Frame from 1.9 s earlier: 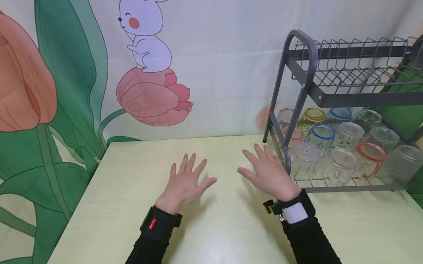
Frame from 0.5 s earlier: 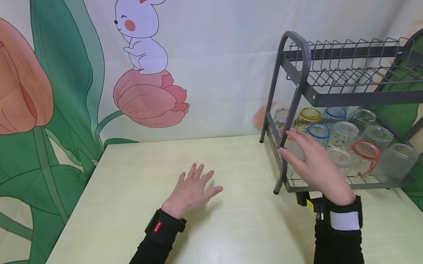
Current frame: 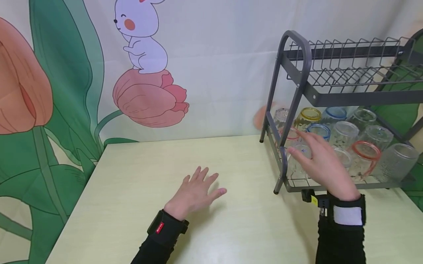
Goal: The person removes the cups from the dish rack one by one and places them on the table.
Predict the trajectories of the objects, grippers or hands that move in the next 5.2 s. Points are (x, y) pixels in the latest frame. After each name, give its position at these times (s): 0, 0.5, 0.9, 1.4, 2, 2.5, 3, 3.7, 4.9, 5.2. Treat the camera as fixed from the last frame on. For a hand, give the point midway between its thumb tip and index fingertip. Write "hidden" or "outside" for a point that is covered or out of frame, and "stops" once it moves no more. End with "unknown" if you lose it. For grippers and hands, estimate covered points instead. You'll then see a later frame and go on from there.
clear faceted glass: (299, 160) (299, 160) (298, 159) (300, 158) (304, 155) (309, 154) (306, 150) (272, 147) (243, 149) (242, 149)
right hand: (279, 138) (280, 141) (279, 147) (281, 148) (292, 144) (305, 143) (307, 144) (275, 137) (248, 138) (246, 138)

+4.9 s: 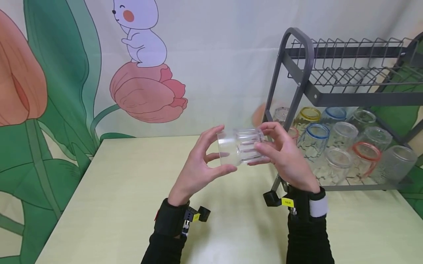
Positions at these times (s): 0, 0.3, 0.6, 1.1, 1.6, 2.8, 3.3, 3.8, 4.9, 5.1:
clear faceted glass: (241, 147) (240, 147) (239, 148) (233, 147) (221, 147) (185, 144) (181, 144) (169, 144) (143, 149) (137, 152)
left hand: (224, 145) (223, 146) (224, 147) (219, 145) (211, 145) (180, 141) (177, 141) (168, 140) (148, 142) (143, 142)
right hand: (247, 137) (245, 136) (244, 137) (247, 139) (257, 141) (302, 139) (307, 141) (309, 143) (309, 150) (309, 150)

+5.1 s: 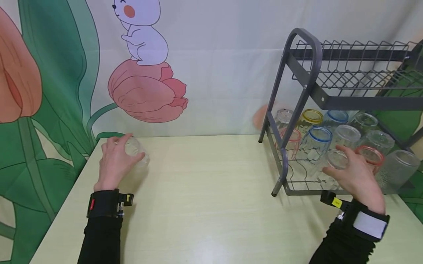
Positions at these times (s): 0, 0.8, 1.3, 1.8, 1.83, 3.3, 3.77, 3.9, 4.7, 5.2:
clear faceted glass: (135, 153) (133, 156) (133, 157) (133, 157) (132, 157) hidden (126, 156) stops
clear smooth glass: (333, 167) (333, 167) (333, 167) (336, 166) (336, 166) (302, 148) (287, 146) (279, 147) (242, 153) (233, 156)
left hand: (141, 142) (140, 143) (140, 144) (141, 144) (142, 144) (156, 134) (174, 138) (180, 139) (198, 150) (204, 155)
right hand: (311, 153) (311, 153) (311, 152) (314, 151) (315, 151) (302, 143) (288, 142) (280, 141) (245, 146) (237, 148)

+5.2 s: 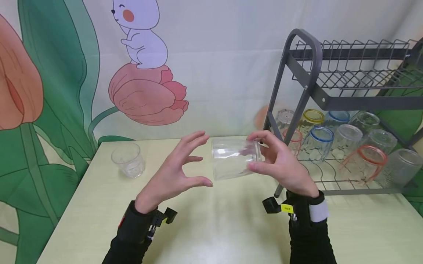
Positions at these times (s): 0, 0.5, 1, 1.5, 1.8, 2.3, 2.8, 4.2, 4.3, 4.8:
clear smooth glass: (236, 158) (230, 160) (227, 160) (210, 151) (194, 142) (178, 142) (169, 151) (161, 157) stops
pink tinted glass: (365, 164) (365, 164) (365, 164) (365, 164) (365, 164) (365, 164) (365, 164) (358, 159) stops
left hand: (206, 158) (210, 160) (207, 160) (193, 152) (179, 145) (169, 141) (170, 146) (167, 152) stops
right hand: (239, 150) (235, 152) (232, 151) (246, 147) (259, 148) (287, 144) (335, 142) (338, 149) stops

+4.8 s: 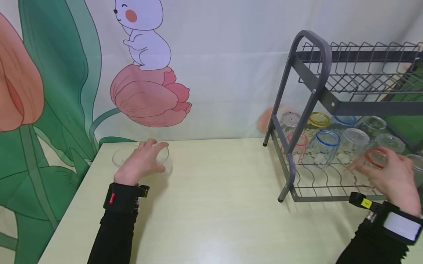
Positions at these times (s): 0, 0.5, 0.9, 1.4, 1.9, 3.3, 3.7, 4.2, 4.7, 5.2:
pink tinted glass: (368, 166) (366, 166) (366, 166) (366, 166) (367, 164) (322, 158) (310, 157) (288, 153) (262, 153) (243, 155)
left hand: (166, 153) (167, 152) (167, 152) (170, 151) (173, 151) (187, 153) (193, 153) (203, 153) (214, 151) (217, 150)
right hand: (346, 154) (344, 155) (345, 155) (348, 155) (356, 150) (317, 146) (306, 146) (285, 145) (262, 145) (246, 144)

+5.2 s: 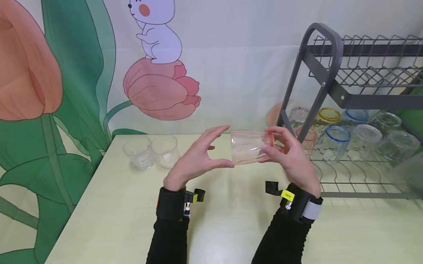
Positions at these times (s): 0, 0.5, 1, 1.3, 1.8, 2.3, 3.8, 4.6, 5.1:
pink tinted glass: (252, 147) (249, 146) (247, 145) (242, 146) (230, 146) (219, 146) (200, 152) (197, 151) (196, 151)
left hand: (225, 144) (227, 144) (228, 143) (225, 144) (218, 143) (209, 142) (199, 145) stops
right hand: (254, 138) (251, 137) (250, 135) (253, 136) (276, 139) (300, 133) (294, 124) (281, 135) (283, 136)

